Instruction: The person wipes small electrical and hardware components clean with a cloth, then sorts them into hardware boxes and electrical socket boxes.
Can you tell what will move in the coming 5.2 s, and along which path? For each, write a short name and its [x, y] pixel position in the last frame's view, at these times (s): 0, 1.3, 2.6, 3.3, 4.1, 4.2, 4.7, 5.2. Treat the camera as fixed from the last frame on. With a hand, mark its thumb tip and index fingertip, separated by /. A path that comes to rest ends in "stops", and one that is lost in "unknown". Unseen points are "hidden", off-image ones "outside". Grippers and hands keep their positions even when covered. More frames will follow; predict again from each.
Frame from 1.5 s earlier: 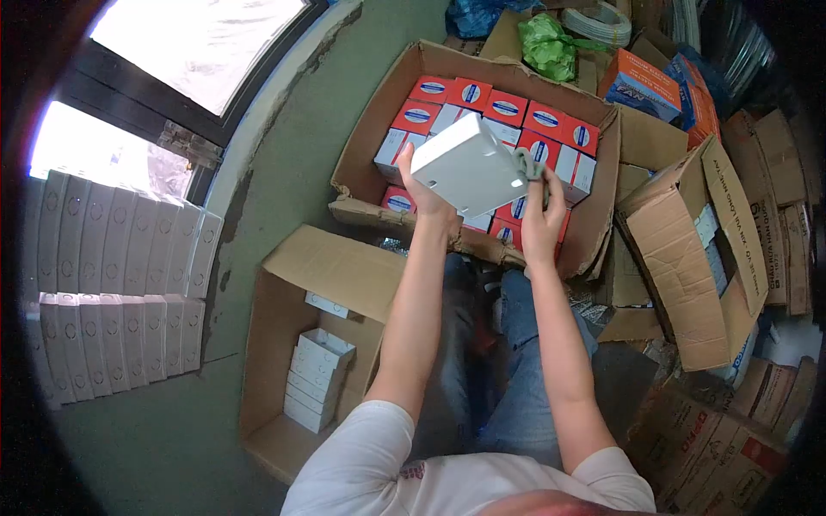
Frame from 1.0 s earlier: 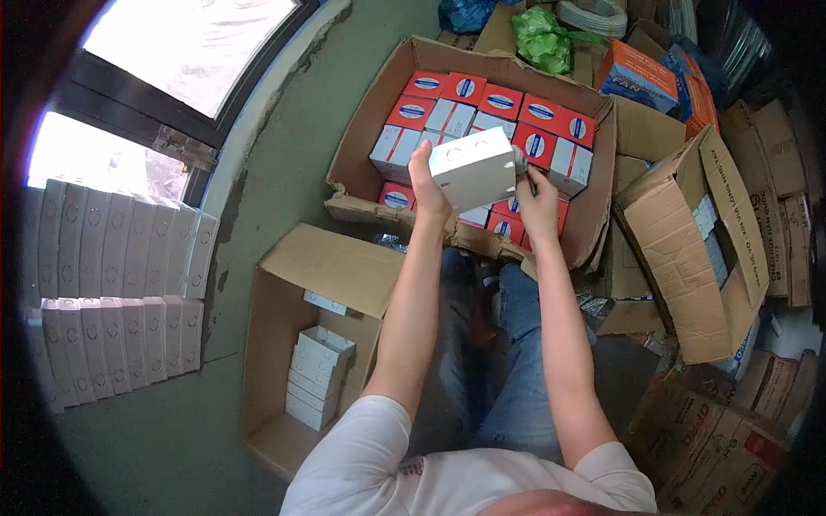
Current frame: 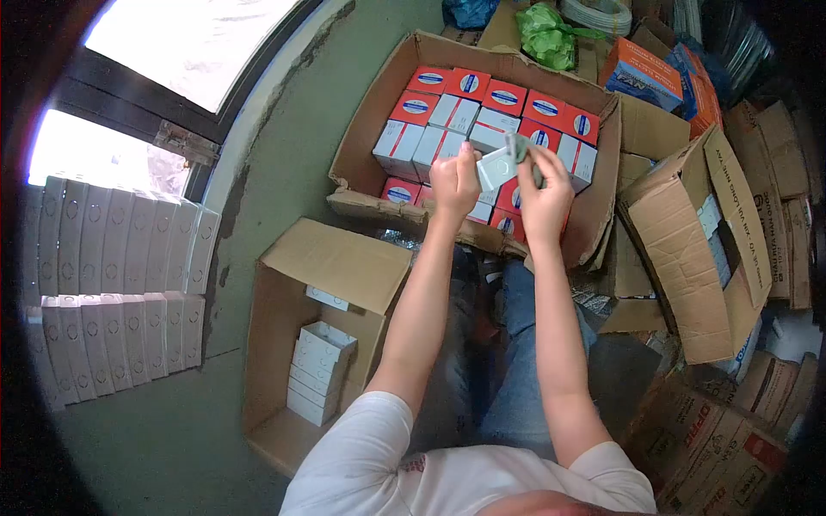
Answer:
white electrical socket box: [494, 169] [468, 140] [471, 168] [473, 155] [506, 142] [509, 143] [518, 149] [533, 171]
green cleaning cloth: [521, 152] [528, 158] [505, 151] [503, 189] [504, 174] [504, 176] [506, 174] [559, 161]
left hand: [462, 143]/[480, 166] [400, 140]/[436, 119] [431, 168]/[459, 144] [429, 141]/[463, 138] [482, 141]/[506, 147] [485, 140]/[508, 147] [491, 145]/[516, 152] [516, 160]/[534, 168]
right hand: [518, 160]/[522, 147] [535, 160]/[526, 154] [508, 172]/[509, 154] [479, 182]/[480, 169] [505, 185]/[498, 166] [504, 182]/[502, 160] [507, 181]/[509, 166] [557, 165]/[560, 150]

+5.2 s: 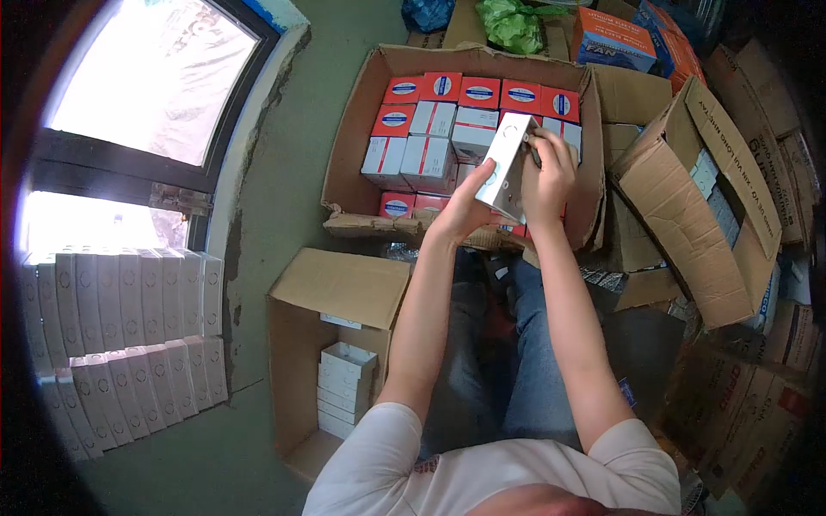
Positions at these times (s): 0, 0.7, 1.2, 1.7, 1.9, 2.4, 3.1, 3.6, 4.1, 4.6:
white electrical socket box: [507, 165] [492, 157] [488, 152] [445, 203] [337, 272] hidden hidden hidden hidden hidden
green cleaning cloth: [532, 150] hidden hidden [476, 225] [499, 234] [499, 232] [484, 247] [486, 245] [486, 247] [479, 218]
white electrical socket box: [348, 359] [348, 359] [348, 359] [348, 359] [348, 359] [348, 359] [348, 359] [345, 355] [365, 334] [352, 196]
left hand: [485, 158]/[509, 161] [478, 159]/[481, 132] [460, 157]/[478, 153] [451, 256]/[434, 218] [340, 318]/[313, 270] unknown
right hand: [531, 153]/[530, 138] [497, 199]/[490, 180] [499, 174]/[491, 155] [478, 184]/[459, 177] [520, 205]/[495, 210] [518, 209]/[499, 217] [485, 214]/[474, 219] [483, 223]/[474, 224] [482, 227]/[473, 225] [493, 189]/[484, 187]

